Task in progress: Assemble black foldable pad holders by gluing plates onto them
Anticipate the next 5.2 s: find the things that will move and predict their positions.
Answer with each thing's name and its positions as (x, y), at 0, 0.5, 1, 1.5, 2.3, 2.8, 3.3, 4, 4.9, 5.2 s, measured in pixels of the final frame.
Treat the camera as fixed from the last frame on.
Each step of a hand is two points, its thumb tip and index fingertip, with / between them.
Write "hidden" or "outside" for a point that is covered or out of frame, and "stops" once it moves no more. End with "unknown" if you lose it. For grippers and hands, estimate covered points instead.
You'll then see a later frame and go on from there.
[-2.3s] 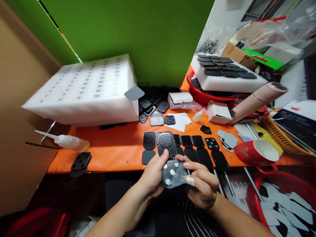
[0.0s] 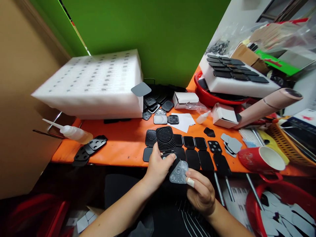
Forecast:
black foldable pad holder: (168, 151) (145, 141) (135, 138) stops
black foldable pad holder: (94, 146) (94, 146) (94, 146) (94, 146) (152, 157) (157, 166) (158, 161) (170, 167) stops
gray rounded square plate: (179, 173) (187, 156) (178, 157) (115, 165) (140, 183) (132, 176) (136, 182) (143, 190) (149, 185) (151, 188)
left hand: (174, 154)/(168, 143) (150, 144)/(146, 138) (140, 143)/(139, 136) (119, 145)/(120, 139) (155, 159)/(153, 146) (150, 152)/(161, 147) unknown
right hand: (189, 180)/(186, 185) (196, 160)/(198, 159) (179, 154)/(182, 152) (157, 162)/(162, 148) (159, 157)/(157, 150) (161, 175)/(160, 155) (165, 171)/(158, 159) (173, 152)/(171, 152) (185, 142)/(173, 144) (177, 151)/(173, 147)

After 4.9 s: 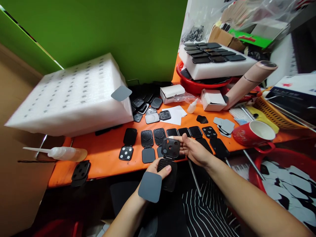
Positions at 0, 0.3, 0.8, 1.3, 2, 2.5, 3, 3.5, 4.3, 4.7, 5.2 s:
black foldable pad holder: (169, 161) (170, 162) (171, 161) (165, 156) (167, 164) (167, 166) stops
gray rounded square plate: (150, 187) (153, 189) (154, 191) (153, 186) (168, 150) (166, 152) (166, 152) (166, 153) (166, 154) stops
left hand: (174, 168)/(171, 163) (174, 168)/(172, 163) (175, 169)/(173, 159) (168, 161)/(166, 152) (170, 165)/(167, 153) (171, 167)/(168, 152) (171, 166)/(168, 152) (171, 167)/(167, 150) (166, 161)/(165, 150) (164, 158)/(165, 148) (171, 162)/(168, 153)
right hand: (178, 136)/(167, 140) (171, 146)/(168, 143) (172, 142)/(168, 145) (175, 144)/(175, 144) (170, 151)/(172, 157) (168, 152)/(170, 157) (168, 153)/(172, 159) (168, 153)/(175, 160) (168, 153)/(175, 160) (176, 138)/(173, 151) (165, 148)/(168, 156)

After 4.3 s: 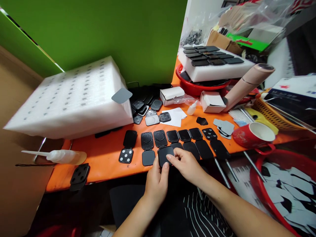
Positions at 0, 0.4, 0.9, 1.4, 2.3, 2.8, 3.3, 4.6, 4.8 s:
black foldable pad holder: (168, 169) (168, 170) (168, 170) (109, 155) stops
black foldable pad holder: (79, 178) (79, 178) (79, 178) (79, 178) (121, 176) (153, 168) (160, 167) (140, 169) (137, 168)
gray rounded square plate: (166, 156) (165, 156) (166, 158) (110, 145) stops
gray rounded square plate: (122, 96) (122, 96) (122, 96) (122, 96) (122, 96) (122, 96) (122, 96) (121, 95) (107, 94)
left hand: (166, 164)/(165, 152) (165, 160)/(165, 150) (171, 165)/(168, 155) (109, 150)/(105, 146) (117, 169)/(122, 162) (143, 158)/(152, 148) (152, 159)/(169, 162) (142, 170)/(143, 156) (143, 166)/(143, 157)
right hand: (168, 155)/(176, 163) (176, 139)/(173, 153) (166, 150)/(168, 158) (163, 150)/(164, 161) (149, 175)/(146, 163) (161, 176)/(155, 153) (164, 169)/(158, 163) (128, 86)/(132, 95) (117, 91)/(123, 96)

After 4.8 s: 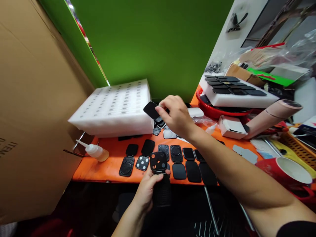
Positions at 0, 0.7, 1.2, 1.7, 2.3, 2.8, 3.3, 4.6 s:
black foldable pad holder: (160, 176) (173, 185) (174, 185) (174, 185) (174, 184) (175, 183) (173, 181) (131, 189)
gray rounded square plate: (152, 110) (170, 167) (171, 167) (171, 168) (171, 168) (171, 169) (170, 169) (129, 176)
left hand: (165, 174)/(164, 166) (178, 188)/(174, 168) (179, 188)/(174, 168) (179, 186)/(175, 167) (180, 188)/(174, 167) (180, 186)/(175, 166) (172, 171)/(173, 165) (130, 175)/(130, 171)
right hand: (159, 108)/(161, 112) (175, 170)/(180, 174) (176, 170)/(179, 174) (176, 170)/(180, 175) (176, 170)/(180, 176) (176, 171)/(181, 175) (174, 166)/(182, 173) (148, 146)/(150, 140)

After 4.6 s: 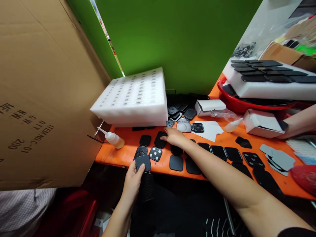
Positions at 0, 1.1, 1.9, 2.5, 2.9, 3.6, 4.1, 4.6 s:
black foldable pad holder: (158, 147) (191, 155) (188, 161) (179, 163) (183, 165) stops
black foldable pad holder: (145, 176) (162, 154) stops
gray rounded square plate: (143, 163) (165, 146) stops
glossy plate with pale spotted back: hidden hidden hidden (179, 150) (183, 154) (189, 161) stops
left hand: (145, 163)/(144, 159) (178, 154)/(178, 149) (181, 158)/(178, 156) (183, 165)/(185, 157) (191, 174)/(189, 164) (189, 174)/(191, 158) (190, 175)/(192, 161) (192, 174)/(192, 162)
right hand: (161, 137)/(163, 131) (207, 148)/(206, 150) (205, 155)/(202, 155) (191, 193)/(182, 184) (200, 160)/(194, 155) (197, 158)/(192, 154) stops

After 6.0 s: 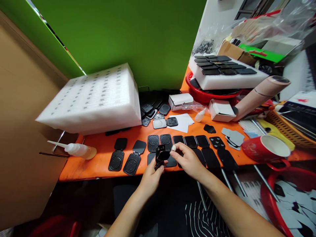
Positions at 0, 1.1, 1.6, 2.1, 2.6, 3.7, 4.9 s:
black foldable pad holder: (160, 160) (158, 157) (140, 156) (155, 136) stops
black foldable pad holder: (135, 157) (135, 157) (135, 157) (135, 157) (130, 159) (149, 171) (164, 178)
gray rounded square plate: (139, 147) (139, 147) (139, 147) (139, 147) (136, 149) (151, 154) hidden
glossy plate with pale spotted back: (164, 155) (165, 164) (175, 163) (169, 164) (147, 180) (134, 168) (134, 168)
small white glue bottle: (199, 116) (199, 116) (199, 116) (199, 116) (199, 116) (199, 116) (181, 147)
left hand: (166, 166)/(165, 155) (166, 165)/(164, 153) (145, 158)/(144, 150) (143, 144)/(142, 136) (138, 165)/(132, 152) (149, 159)/(165, 164) (172, 182)/(173, 169)
right hand: (171, 152)/(172, 154) (177, 167)/(173, 169) (186, 166)/(182, 168) (181, 165)/(178, 169) (162, 179)/(156, 182) (208, 118)/(199, 117) (175, 143)/(173, 144)

